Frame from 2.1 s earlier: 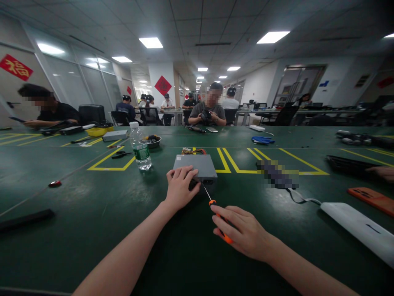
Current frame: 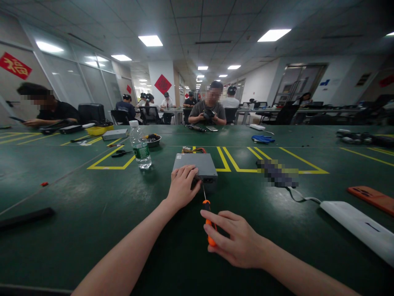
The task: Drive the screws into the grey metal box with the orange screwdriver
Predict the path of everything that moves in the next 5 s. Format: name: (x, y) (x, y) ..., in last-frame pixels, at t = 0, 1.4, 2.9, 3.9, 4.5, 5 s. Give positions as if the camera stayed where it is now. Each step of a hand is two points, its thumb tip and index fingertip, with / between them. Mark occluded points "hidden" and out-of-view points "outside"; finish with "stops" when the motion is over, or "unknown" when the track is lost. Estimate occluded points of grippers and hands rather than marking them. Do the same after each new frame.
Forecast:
orange and black screwdriver: (208, 216) (207, 217) (228, 214) (227, 212) stops
right hand: (212, 247)/(206, 232) (210, 243)/(202, 229) (227, 225)/(223, 219) (232, 242)/(225, 216) (230, 241)/(222, 218) (233, 240)/(221, 221)

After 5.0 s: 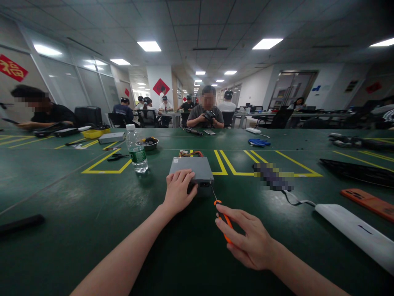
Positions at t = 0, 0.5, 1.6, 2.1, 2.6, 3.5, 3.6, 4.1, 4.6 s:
orange and black screwdriver: (222, 216) (226, 212) (228, 216) (225, 217) (225, 216) (230, 216) (228, 217) (214, 221) (215, 217)
right hand: (231, 245)/(218, 225) (231, 231)/(223, 224) (225, 226)/(226, 221) (221, 227)/(219, 220) (224, 231)/(219, 220) (223, 219)/(227, 218) (225, 218)/(225, 218) (211, 218)/(211, 221) (212, 215)/(213, 219)

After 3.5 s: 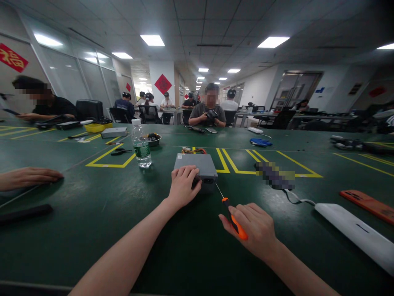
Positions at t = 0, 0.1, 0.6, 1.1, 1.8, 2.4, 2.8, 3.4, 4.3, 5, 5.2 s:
orange and black screwdriver: (231, 212) (230, 213) (216, 216) (217, 212) (212, 214) (210, 213) (208, 214) (210, 212) (215, 209) (214, 211) (219, 209)
right hand: (225, 215)/(229, 214) (226, 214)/(227, 214) (213, 213)/(214, 216) (214, 211)/(215, 215) (209, 237)/(204, 214) (214, 242)/(205, 219) (210, 248)/(200, 224) (214, 243)/(202, 224) (222, 235)/(211, 222) (218, 238)/(212, 222) (223, 228)/(219, 222)

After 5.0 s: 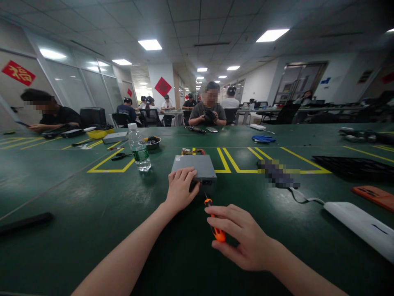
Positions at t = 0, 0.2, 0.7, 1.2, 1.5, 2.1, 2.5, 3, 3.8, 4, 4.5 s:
orange and black screwdriver: (213, 214) (218, 211) (210, 216) (208, 217) (211, 216) (210, 217) (211, 216) (212, 215) (212, 217) (215, 214) (225, 215)
right hand: (217, 243)/(210, 226) (223, 232)/(218, 225) (214, 250)/(207, 231) (211, 254)/(201, 228) (213, 250)/(207, 223) (210, 253)/(206, 225) (209, 262)/(211, 229) (212, 258)/(208, 223) (218, 225)/(206, 219) (213, 220)/(212, 220) (221, 216)/(225, 218)

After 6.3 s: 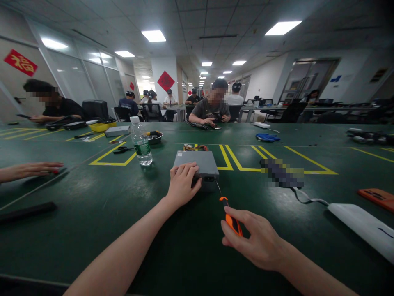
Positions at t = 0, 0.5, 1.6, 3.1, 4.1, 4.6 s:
right hand: (227, 235)/(221, 225) (228, 232)/(231, 228) (232, 241)/(226, 226) (221, 242)/(223, 227) (226, 241)/(226, 228) (227, 236)/(227, 228)

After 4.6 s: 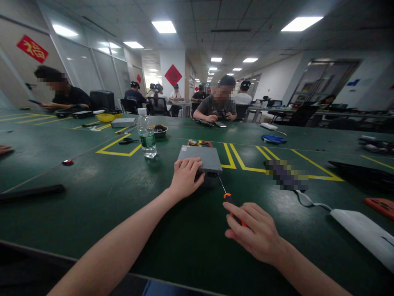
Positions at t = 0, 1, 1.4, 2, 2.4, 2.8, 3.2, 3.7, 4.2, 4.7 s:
orange and black screwdriver: (233, 209) (232, 207) (227, 208) (226, 209) (227, 210) (229, 210) (225, 210) (226, 209) (215, 210) (211, 209)
right hand: (228, 229)/(228, 222) (232, 233)/(226, 216) (231, 235)/(223, 217) (231, 238)/(220, 219) (229, 237)/(222, 220) (227, 237)/(227, 220) (229, 241)/(217, 220) (225, 241)/(224, 218) (216, 242)/(211, 220) (212, 244)/(206, 217)

